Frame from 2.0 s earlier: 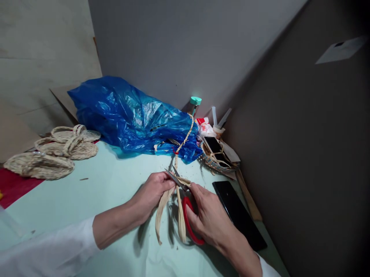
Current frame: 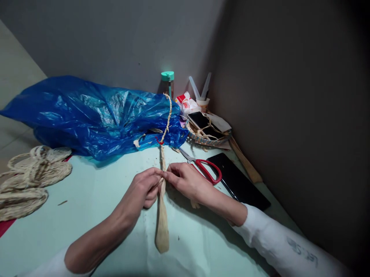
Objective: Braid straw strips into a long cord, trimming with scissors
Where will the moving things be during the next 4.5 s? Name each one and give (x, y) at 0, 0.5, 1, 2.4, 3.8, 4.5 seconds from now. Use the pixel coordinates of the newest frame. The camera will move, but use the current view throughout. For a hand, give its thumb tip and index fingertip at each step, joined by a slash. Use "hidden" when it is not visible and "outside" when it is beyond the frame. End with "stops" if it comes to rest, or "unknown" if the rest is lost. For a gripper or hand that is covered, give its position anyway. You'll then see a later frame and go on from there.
left hand: (163, 176)/(164, 182) (168, 174)/(165, 179) (168, 178)/(164, 184) (166, 191)/(166, 196) (172, 178)/(169, 183) (165, 179)/(164, 184)
right hand: (163, 173)/(172, 184) (168, 178)/(168, 189) (163, 195)/(160, 192) (166, 178)/(165, 193) (173, 183)/(177, 191) (169, 203)/(159, 190)

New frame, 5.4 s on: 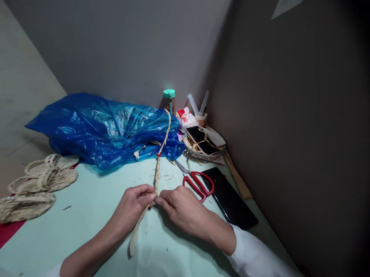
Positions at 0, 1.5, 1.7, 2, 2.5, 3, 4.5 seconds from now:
braided straw cord: (158, 167) (160, 166) (160, 165) (160, 167) (160, 170) (160, 167) (159, 157)
wide straw strip: (238, 178) (238, 178) (238, 178) (238, 178) (229, 152) (237, 149) (171, 203)
right hand: (160, 196)/(165, 206) (205, 169)/(202, 171) (196, 164)/(194, 166) (199, 172)/(194, 170) (233, 173)/(226, 173) (242, 166)/(240, 167) (162, 196)/(171, 196)

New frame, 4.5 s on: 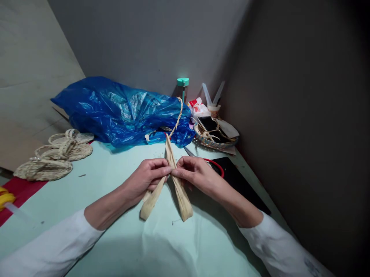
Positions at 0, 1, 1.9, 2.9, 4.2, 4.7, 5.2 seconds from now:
braided straw cord: (171, 137) (166, 145) (167, 145) (170, 139) (167, 147) (167, 146) (167, 149)
wide straw strip: (179, 185) (180, 187) (179, 188) (180, 192) (170, 193) (175, 195) (173, 198)
narrow straw strip: hidden hidden hidden hidden (178, 173) (177, 182) (238, 141)
left hand: (175, 169)/(169, 174) (175, 170)/(174, 173) (175, 174)/(179, 171) (174, 176)/(183, 169) (176, 168)/(168, 177) (177, 172)/(172, 177) (177, 177)/(173, 177)
right hand: (172, 173)/(180, 176) (177, 169)/(180, 174) (171, 177)/(176, 172) (175, 176)/(179, 177) (174, 172)/(182, 174) (173, 175)/(178, 185) (230, 145)/(225, 143)

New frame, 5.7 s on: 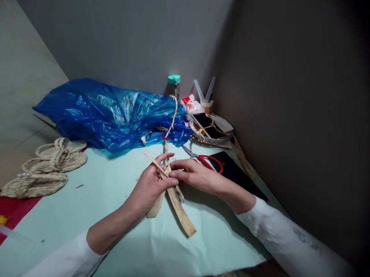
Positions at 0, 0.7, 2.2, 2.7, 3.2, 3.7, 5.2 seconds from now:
wide straw strip: (176, 202) (174, 205) (167, 211) (162, 214) (177, 216) (172, 221) (142, 227)
left hand: (180, 178)/(173, 154) (179, 184)/(168, 150) (174, 172)/(169, 178) (175, 173)/(171, 176) (173, 171)/(170, 175) (174, 172)/(172, 176) (168, 174)/(167, 182)
right hand: (170, 174)/(170, 178) (164, 173)/(168, 175) (173, 172)/(176, 178) (171, 168)/(177, 178) (172, 171)/(177, 175) (172, 171)/(177, 178) (169, 174)/(175, 182)

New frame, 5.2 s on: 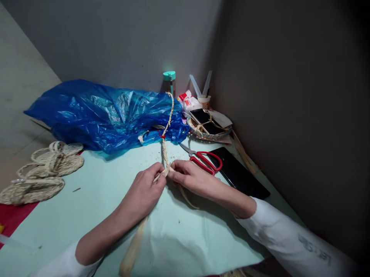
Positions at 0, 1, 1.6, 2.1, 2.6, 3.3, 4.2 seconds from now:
wide straw strip: (140, 229) outside outside (133, 230) (137, 227) (134, 229) (140, 231)
left hand: (166, 173)/(166, 182) (165, 186)/(160, 193) (159, 186)/(161, 188) (169, 176)/(163, 180) (168, 178)/(163, 181) (168, 179)/(161, 182) (165, 176)/(162, 180)
right hand: (167, 173)/(174, 181) (164, 175)/(165, 189) (163, 175)/(167, 184) (166, 170)/(170, 182) (164, 175)/(167, 183) (165, 176)/(174, 179) (166, 173)/(171, 182)

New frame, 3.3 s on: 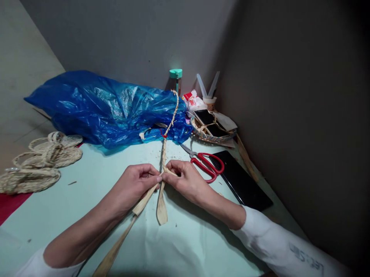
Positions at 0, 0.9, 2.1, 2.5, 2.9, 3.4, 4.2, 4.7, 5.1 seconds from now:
wide straw strip: (128, 229) (135, 232) (170, 237) (172, 238) (166, 236) (204, 259) (205, 237) (203, 237) (201, 236)
left hand: (168, 179)/(160, 182) (165, 176)/(161, 180) (162, 171)/(159, 162) (169, 174)/(163, 178) (166, 176)/(161, 182) (164, 176)/(165, 179) (161, 182)/(161, 184) (160, 181)/(159, 193) (166, 196)/(167, 209)
right hand: (164, 176)/(174, 180) (166, 173)/(170, 182) (165, 171)/(165, 181) (166, 177)/(161, 166) (172, 179)/(172, 184) (167, 195)/(160, 196) (161, 177)/(168, 192) (164, 175)/(169, 193) (162, 177)/(162, 191)

